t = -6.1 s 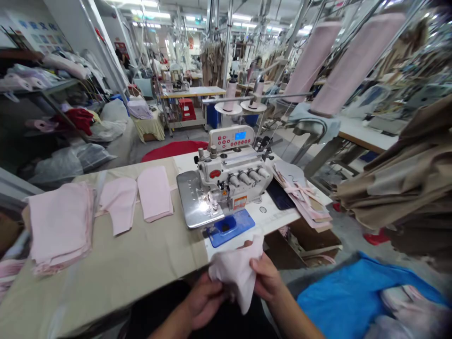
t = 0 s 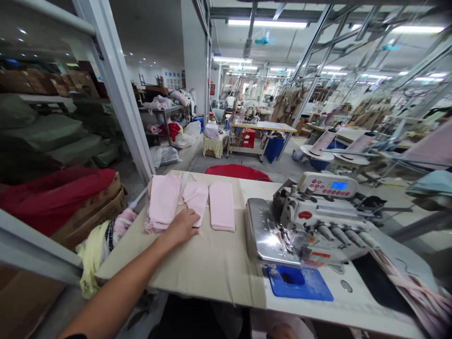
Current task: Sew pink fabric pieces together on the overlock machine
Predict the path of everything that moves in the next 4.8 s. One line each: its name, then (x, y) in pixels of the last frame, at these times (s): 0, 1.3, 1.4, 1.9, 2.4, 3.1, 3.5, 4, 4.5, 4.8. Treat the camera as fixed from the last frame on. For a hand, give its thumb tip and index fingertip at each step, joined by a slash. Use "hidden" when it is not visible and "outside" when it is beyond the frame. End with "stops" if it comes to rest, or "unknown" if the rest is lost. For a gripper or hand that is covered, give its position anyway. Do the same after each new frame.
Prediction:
curved tapered pink fabric panel: (196, 198) (195, 196) (196, 197) (195, 197) (195, 194) (194, 317) (197, 258) (208, 270) (199, 266) (199, 266)
left hand: (198, 228)/(199, 223) (194, 218)/(197, 220) (195, 220)/(197, 221) (195, 222)/(196, 223) (191, 190)/(195, 189) (174, 272)/(182, 266) (154, 265)/(164, 260) (213, 247)/(219, 246) (227, 220)/(225, 220) (223, 213)/(226, 213)

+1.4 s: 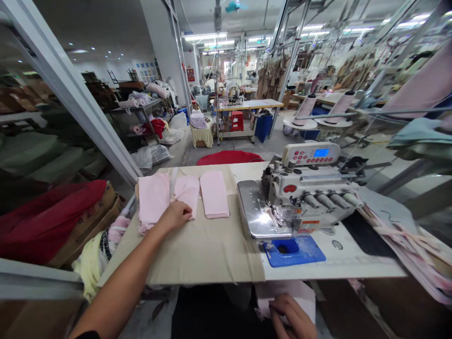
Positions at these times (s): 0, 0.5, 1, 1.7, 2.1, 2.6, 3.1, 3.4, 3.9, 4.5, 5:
curved tapered pink fabric panel: (187, 191) (187, 192) (185, 189) (197, 304) (196, 249) (208, 258) (200, 256) stops
wide rounded pink fabric panel: (215, 194) (215, 194) (215, 194) (215, 194) (215, 194) (215, 194) (215, 194) (215, 192) (216, 192) (215, 192) (213, 179)
left hand: (189, 214)/(191, 215) (188, 216)/(190, 217) (178, 186)/(182, 184) (163, 271)/(168, 264) (152, 265)/(161, 259) (208, 237)/(215, 234) (220, 207)/(219, 208) (215, 202)/(219, 202) (222, 204)/(216, 208) (218, 207)/(220, 203) (210, 174)/(212, 172)
right hand: (276, 310)/(271, 308) (277, 309)/(272, 307) (274, 314)/(267, 312) (208, 280)/(207, 280) (215, 254)/(216, 259) (219, 275)/(227, 272) (226, 274)/(231, 273) (228, 271)/(232, 272) (230, 268)/(233, 270) stops

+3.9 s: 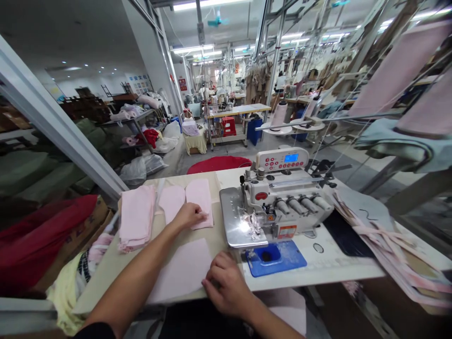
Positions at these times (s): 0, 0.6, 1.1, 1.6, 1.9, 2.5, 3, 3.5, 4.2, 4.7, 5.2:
wide rounded pink fabric panel: (200, 202) (199, 202) (195, 189) outside (170, 278) (170, 277) (171, 277) (172, 273) (169, 274) (194, 259) (240, 250)
left hand: (204, 214)/(199, 218) (201, 217)/(203, 213) (188, 186)/(191, 183) outside (137, 272)/(139, 267) (137, 271)/(141, 263) (138, 272)/(141, 263) (136, 272)/(139, 263) (197, 245)/(191, 241) (207, 232)/(203, 229) (241, 220)/(242, 222)
right hand: (207, 282)/(209, 285) (208, 281)/(210, 284) (208, 280)/(210, 283) (191, 336)/(191, 335) (197, 262)/(195, 241) (199, 255)/(196, 250) (197, 257)/(199, 256) (196, 253)/(202, 236) (206, 255)/(208, 244) (215, 263)/(217, 267) (250, 254)/(246, 254)

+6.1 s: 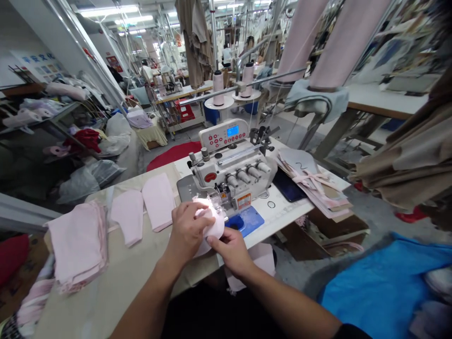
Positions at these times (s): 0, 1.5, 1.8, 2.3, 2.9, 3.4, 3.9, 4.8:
wide rounded pink fabric panel: (209, 222) (210, 232) (210, 233) (210, 234) (200, 207) (206, 200) (191, 194) (236, 266)
left hand: (205, 218)/(214, 220) (223, 247)/(217, 227) (226, 250)/(218, 229) (228, 261)/(223, 242) (227, 241)/(228, 235) (210, 212)/(208, 209) (193, 198)/(194, 193) (241, 303)/(248, 280)
right hand: (208, 239)/(207, 236) (226, 230)/(228, 234) (227, 234)/(229, 240) (231, 252)/(234, 254) (227, 226)/(227, 228) (225, 224)/(231, 233) (221, 232)/(229, 243) (240, 248)/(233, 242)

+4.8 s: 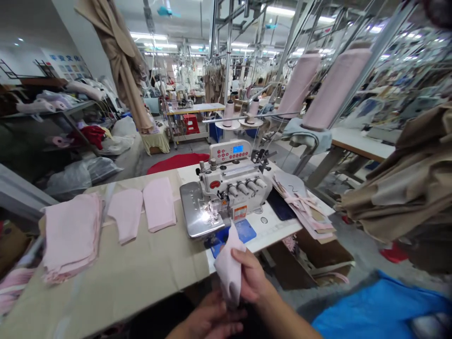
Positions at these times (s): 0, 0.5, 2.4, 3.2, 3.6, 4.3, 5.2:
wide rounded pink fabric panel: (230, 266) (243, 285) (239, 279) stops
translucent strip: hidden hidden (99, 204) (142, 214) (187, 268) (248, 279) hidden
left hand: (228, 309)/(236, 289) (225, 288)/(221, 282) (126, 208)/(132, 206) (156, 216)/(157, 219) (194, 322)/(200, 318) (237, 314)/(245, 287) (128, 230)/(129, 234)
right hand: (234, 250)/(228, 246) (261, 276)/(259, 272) (195, 296)/(187, 296) (188, 308)/(186, 298) (191, 281)/(188, 279) (263, 291)/(265, 285) unknown

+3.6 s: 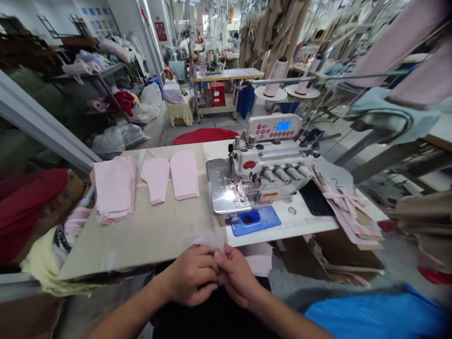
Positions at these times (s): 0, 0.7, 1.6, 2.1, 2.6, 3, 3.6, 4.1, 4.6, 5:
translucent strip: (210, 239) (264, 259) hidden hidden hidden hidden hidden hidden hidden hidden
curved tapered pink fabric panel: (155, 177) (155, 177) (155, 177) (151, 177) (139, 277) (150, 235) (165, 229) (165, 229) (165, 229) hidden
wide rounded pink fabric panel: (184, 174) (184, 174) (184, 174) (184, 174) (184, 174) (184, 174) (184, 174) (185, 171) (160, 268) (161, 239)
left hand: (215, 284)/(220, 284) (250, 285)/(260, 266) (158, 195)/(159, 198) (157, 189)/(157, 190) (123, 255)/(128, 250) (112, 255)/(123, 249) (188, 188)/(190, 190) (184, 177)/(186, 178) (116, 247)/(120, 247) (124, 239)/(127, 235)
right hand: (215, 253)/(211, 249) (278, 273)/(280, 268) unknown

